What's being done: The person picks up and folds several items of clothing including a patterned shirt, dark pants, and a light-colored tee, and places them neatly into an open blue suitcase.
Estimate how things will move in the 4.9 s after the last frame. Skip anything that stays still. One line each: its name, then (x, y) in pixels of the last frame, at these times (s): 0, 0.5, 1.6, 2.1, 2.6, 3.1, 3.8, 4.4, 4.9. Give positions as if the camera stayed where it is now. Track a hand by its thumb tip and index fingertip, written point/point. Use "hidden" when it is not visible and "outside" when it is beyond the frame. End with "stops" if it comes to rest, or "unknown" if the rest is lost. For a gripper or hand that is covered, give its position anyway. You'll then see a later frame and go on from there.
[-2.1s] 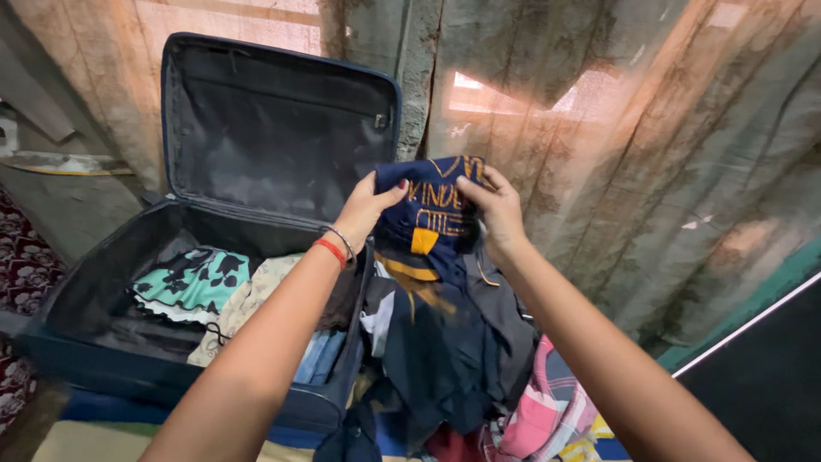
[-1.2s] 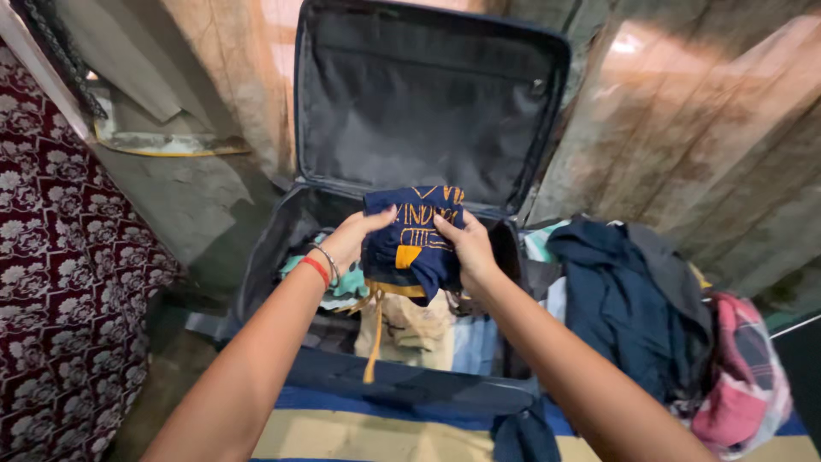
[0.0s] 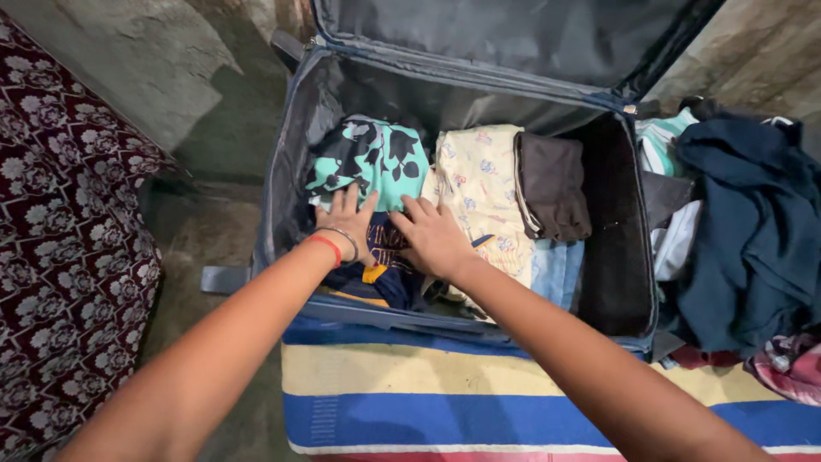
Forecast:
navy garment with orange lettering: (381, 259) (391, 251) (355, 237) stops
dark blue button-up shirt: (754, 231) (754, 231) (754, 254) (714, 248) (780, 237) (770, 205) outside outside outside
left hand: (371, 265)/(371, 187) (375, 278)/(375, 206) (758, 127)/(734, 95) (739, 192)/(703, 150) (760, 96)/(762, 75) (690, 59)/(684, 48) outside outside outside
right hand: (408, 258)/(395, 214) (410, 260)/(413, 214) (776, 147)/(774, 135) (775, 174)/(776, 174) outside outside outside outside outside

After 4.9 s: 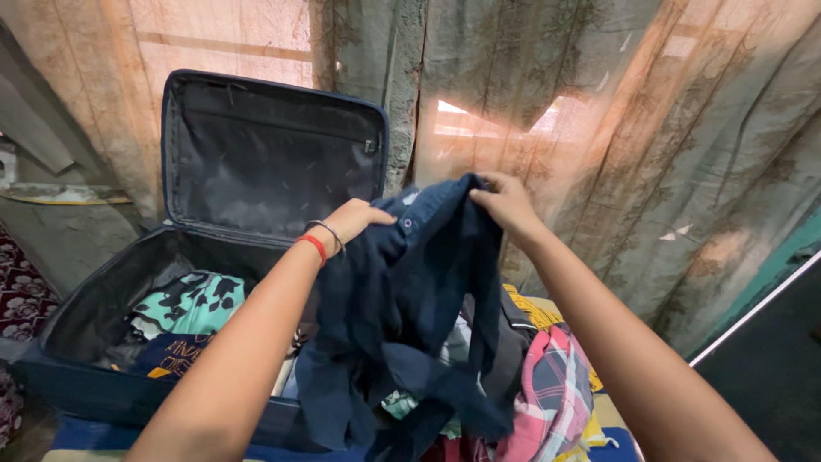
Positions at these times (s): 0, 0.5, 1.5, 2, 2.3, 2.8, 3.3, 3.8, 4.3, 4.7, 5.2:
dark blue button-up shirt: (398, 302) (397, 315) (380, 302) (350, 274) (372, 254) (387, 304) (394, 312) (409, 314) (400, 308) (412, 314) (410, 330)
left hand: (393, 216)/(386, 223) (371, 187)/(385, 174) (383, 213)/(378, 209) (326, 163)/(341, 162) (317, 170)/(324, 165) (367, 184)/(371, 182) (394, 207)/(401, 195) (363, 207)/(366, 204) (352, 179)/(357, 182) (347, 174)/(357, 189) (414, 193)/(411, 212)
right hand: (474, 189)/(468, 185) (403, 243)/(400, 228) (423, 165)/(414, 168) (376, 279)/(372, 267) (443, 189)/(435, 175) (432, 256)/(449, 205) (418, 208)/(418, 189) (465, 181)/(461, 185) (471, 196)/(465, 204) (472, 206)/(468, 214) (418, 201)/(423, 207)

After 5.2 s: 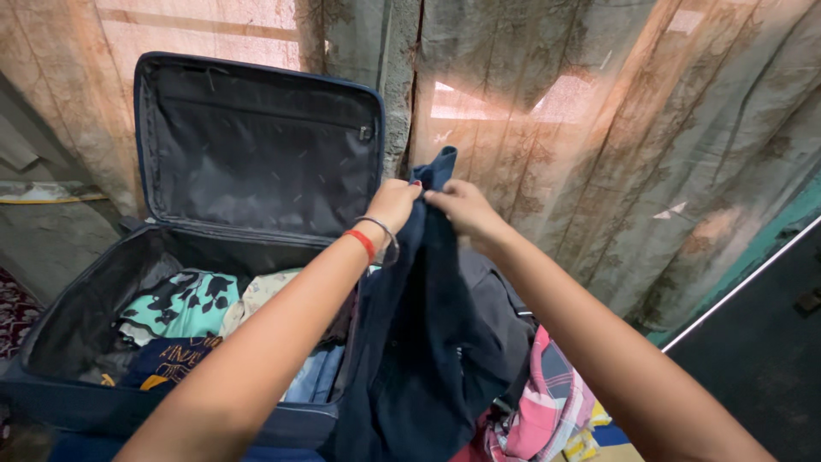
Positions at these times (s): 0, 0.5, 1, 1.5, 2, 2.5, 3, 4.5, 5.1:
dark blue button-up shirt: (421, 327) (409, 328) (411, 322) (408, 321) (406, 318) (406, 325) (395, 301) (420, 230) (427, 231)
left hand: (418, 184)/(415, 204) (397, 177)/(400, 189) (410, 182)/(412, 196) (390, 166)/(396, 177) (391, 178)/(389, 194) (387, 167)/(389, 179) (349, 148)/(345, 167) (367, 178)/(373, 178) (408, 206)/(419, 213)
right hand: (424, 193)/(429, 198) (407, 230)/(394, 187) (424, 203)/(426, 159) (401, 205)/(415, 183) (437, 185)/(435, 189) (407, 228)/(409, 198) (437, 201)/(437, 185) (516, 127)/(508, 127) (471, 129)/(453, 134)

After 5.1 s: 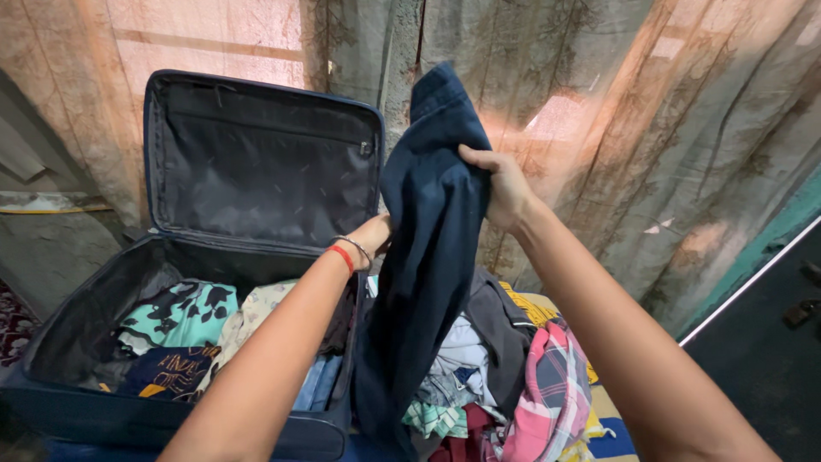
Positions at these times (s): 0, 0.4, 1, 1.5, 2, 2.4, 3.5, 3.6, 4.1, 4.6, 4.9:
dark blue button-up shirt: (423, 244) (418, 254) (428, 249) (430, 246) (447, 242) (443, 260) (412, 297) (407, 290) (392, 258) (388, 255) (391, 262)
left hand: (405, 221)/(415, 227) (364, 186)/(373, 187) (372, 207)/(372, 214) (394, 163)/(391, 164) (398, 182)/(398, 187) (401, 189)/(394, 185) (401, 179)/(405, 210) (379, 169)/(391, 195) (310, 149)/(334, 160) (319, 145)/(355, 143) (337, 131)/(386, 139)
right hand: (464, 147)/(448, 152) (500, 160)/(492, 158) (516, 148)/(508, 149) (529, 144)/(518, 145) (557, 130)/(548, 131) (534, 157)/(529, 157) (439, 152)/(393, 175) (444, 156)/(408, 177) (435, 229)/(432, 203) (407, 217)/(416, 202) (411, 218)/(401, 208)

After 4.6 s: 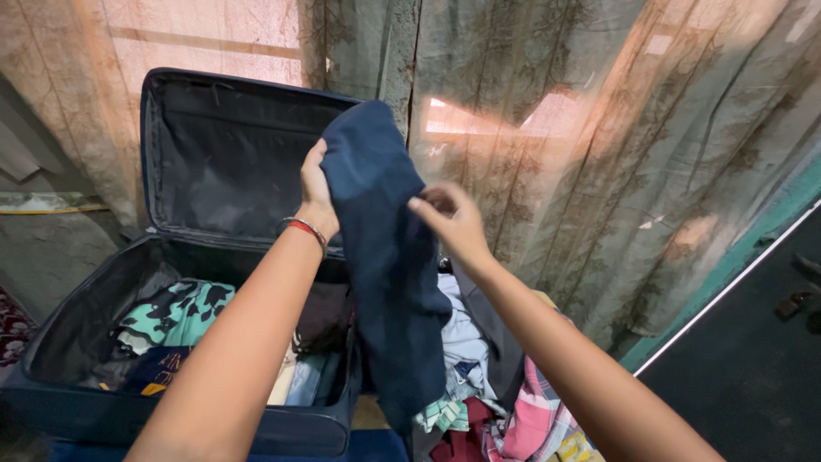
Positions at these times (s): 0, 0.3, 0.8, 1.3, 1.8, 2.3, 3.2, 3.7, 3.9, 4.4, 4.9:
dark blue button-up shirt: (389, 250) (391, 258) (424, 257) (398, 252) (406, 247) (394, 250) (396, 278) (420, 257) (414, 259) (412, 264) (393, 244)
left hand: (320, 140)/(356, 138) (338, 126)/(387, 134) (394, 184)/(408, 185) (341, 150)/(364, 156) (331, 135)/(385, 145) (320, 147)/(374, 158) (333, 133)/(388, 165) (386, 182)/(390, 178) (394, 182)/(366, 155) (382, 188)/(381, 179) (374, 173)/(372, 168)
right hand: (408, 213)/(416, 198) (413, 213)/(402, 203) (440, 164)/(435, 163) (428, 213)/(417, 208) (430, 212)/(449, 184) (431, 208)/(435, 212) (424, 204)/(413, 197) (450, 179)/(450, 176) (455, 172)/(448, 172) (425, 204)/(428, 172) (421, 208)/(436, 179)

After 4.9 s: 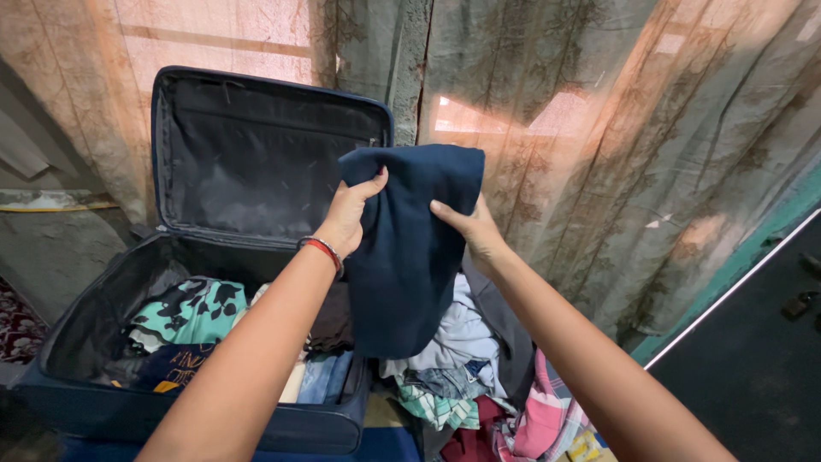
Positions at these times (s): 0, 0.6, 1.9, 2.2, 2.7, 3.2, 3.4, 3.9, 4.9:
dark blue button-up shirt: (404, 244) (416, 258) (375, 225) (382, 223) (368, 258) (395, 236) (404, 238) (372, 238) (220, 350)
left hand: (386, 173)/(384, 167) (371, 189)/(346, 180) (346, 212)/(337, 195) (340, 210)/(348, 200) (345, 213)/(364, 202) (367, 204)/(381, 200) (387, 225)/(385, 214) (344, 222)/(344, 220) (194, 335)/(181, 339)
right hand: (433, 209)/(447, 179) (433, 210)/(428, 207) (425, 233)/(431, 254) (388, 241)/(383, 228) (390, 247)/(390, 177) (417, 224)/(423, 192) (421, 213)/(425, 183) (429, 206)/(397, 218) (256, 345)/(254, 341)

